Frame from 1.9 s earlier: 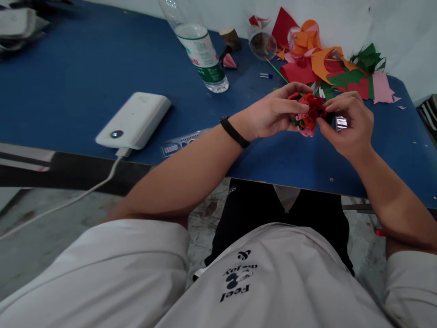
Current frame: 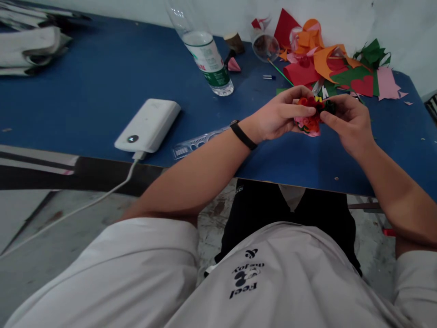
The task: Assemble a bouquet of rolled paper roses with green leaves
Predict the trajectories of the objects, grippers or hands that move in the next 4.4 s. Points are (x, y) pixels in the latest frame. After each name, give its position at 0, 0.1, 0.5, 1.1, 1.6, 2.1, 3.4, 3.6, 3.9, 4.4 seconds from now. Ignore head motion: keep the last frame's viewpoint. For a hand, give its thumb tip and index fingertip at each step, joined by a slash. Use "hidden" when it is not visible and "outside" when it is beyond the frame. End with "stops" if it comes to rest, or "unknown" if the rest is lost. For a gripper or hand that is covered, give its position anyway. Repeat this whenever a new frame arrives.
left hand: (320, 109)/(313, 98) (319, 109)/(314, 94) (314, 93)/(311, 94) (315, 99)/(312, 100) (315, 102)/(316, 105) (317, 97)/(320, 112) (318, 99)/(321, 113) (317, 98)/(320, 110) (313, 94)/(321, 106) (311, 95)/(320, 105)
right hand: (319, 118)/(321, 104) (320, 117)/(321, 103) (314, 125)/(322, 99) (317, 121)/(315, 104) (315, 117)/(317, 106) (317, 119)/(315, 108) (320, 114)/(316, 113) (317, 113)/(314, 112) (319, 108)/(323, 103) (325, 103)/(324, 102)

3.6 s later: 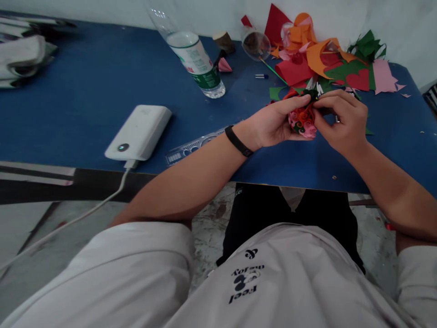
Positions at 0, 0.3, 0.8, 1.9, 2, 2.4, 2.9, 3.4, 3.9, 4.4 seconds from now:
left hand: (311, 95)/(314, 107) (306, 91)/(315, 103) (304, 91)/(314, 103) (311, 99)/(313, 117) (313, 101)/(311, 116) (314, 104)/(310, 115) (315, 104)/(310, 115) (316, 100)/(311, 116) (314, 96)/(315, 112) (306, 89)/(310, 96)
right hand: (311, 111)/(308, 110) (313, 106)/(317, 100) (319, 100)/(318, 99) (312, 114)/(304, 111) (311, 117)/(305, 114) (316, 121)/(309, 120) (312, 114)/(307, 116) (313, 117)/(308, 116) (315, 124)/(319, 96) (308, 132)/(315, 109)

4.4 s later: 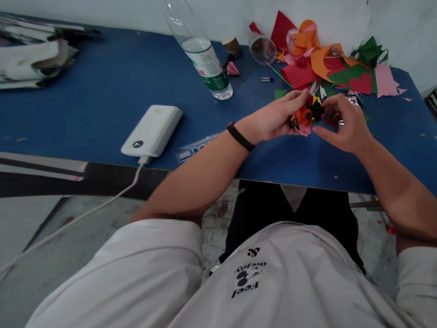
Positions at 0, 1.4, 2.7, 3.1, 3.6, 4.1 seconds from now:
multicolored paper rose bouquet: (307, 114) (307, 108) (310, 111) (308, 109) (310, 106) (309, 104)
right hand: (311, 133)/(318, 111) (309, 132)/(325, 105) (323, 113)/(317, 101) (326, 109)/(318, 101) (302, 136)/(323, 92) (310, 125)/(324, 93)

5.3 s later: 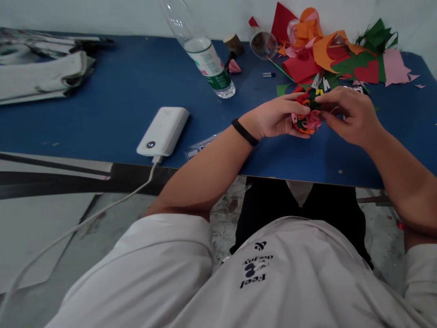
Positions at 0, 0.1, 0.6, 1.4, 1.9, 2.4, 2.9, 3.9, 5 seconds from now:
left hand: (312, 110)/(312, 100) (312, 111)/(314, 105) (317, 110)/(314, 108) (312, 111)/(311, 99) (317, 102)/(312, 100) (317, 100)/(314, 105) (318, 104)/(310, 97) (322, 107)/(313, 99) (323, 116)/(314, 106)
right hand: (314, 116)/(312, 104) (313, 121)/(309, 109) (311, 115)/(310, 112) (314, 114)/(314, 105) (316, 112)/(322, 95) (315, 106)/(316, 101) (316, 104)/(320, 104) (322, 107)/(323, 104) (317, 115)/(316, 109)

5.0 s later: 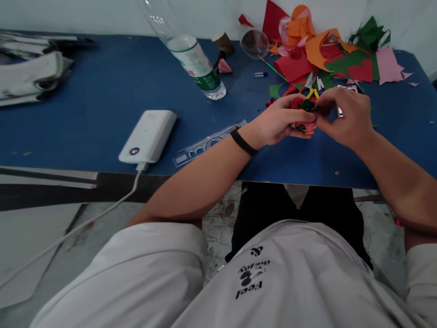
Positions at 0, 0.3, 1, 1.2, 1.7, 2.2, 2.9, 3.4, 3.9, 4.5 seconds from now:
multicolored paper rose bouquet: (303, 116) (304, 117) (304, 114) (303, 105) (306, 96) (300, 92) (306, 100) (310, 102) (307, 96) (303, 95)
left hand: (317, 116)/(309, 106) (316, 115)/(310, 106) (317, 112)/(310, 103) (303, 77)/(311, 94) (302, 97)/(299, 82) (310, 101)/(296, 82) (315, 117)/(306, 93) (304, 111)/(306, 87) (291, 87)/(309, 84) (297, 83)/(307, 89)
right hand: (311, 115)/(311, 109) (308, 108)/(311, 111) (314, 109)/(311, 112) (318, 107)/(318, 97) (308, 113)/(316, 99) (311, 116)/(325, 84) (304, 120)/(311, 93) (304, 134)/(308, 94) (298, 120)/(304, 89) (321, 96)/(323, 77)

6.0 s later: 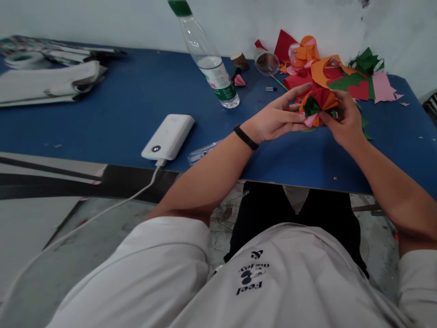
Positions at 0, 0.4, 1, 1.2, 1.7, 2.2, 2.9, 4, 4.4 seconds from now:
multicolored paper rose bouquet: (319, 106) (310, 113) (310, 115) (311, 116) (312, 118) (310, 116) (309, 117) (308, 120) (306, 123)
left hand: (304, 118)/(311, 87) (305, 131)/(313, 95) (307, 135)/(314, 99) (306, 127)/(314, 97) (308, 116)/(316, 94) (310, 126)/(318, 101) (308, 139)/(322, 99) (303, 122)/(313, 106) (304, 125)/(311, 112)
right hand: (318, 116)/(318, 93) (310, 118)/(315, 101) (313, 117)/(315, 105) (314, 116)/(318, 102) (313, 120)/(316, 106) (313, 126)/(311, 111) (309, 128)/(318, 109) (306, 127)/(315, 109) (306, 140)/(310, 115)

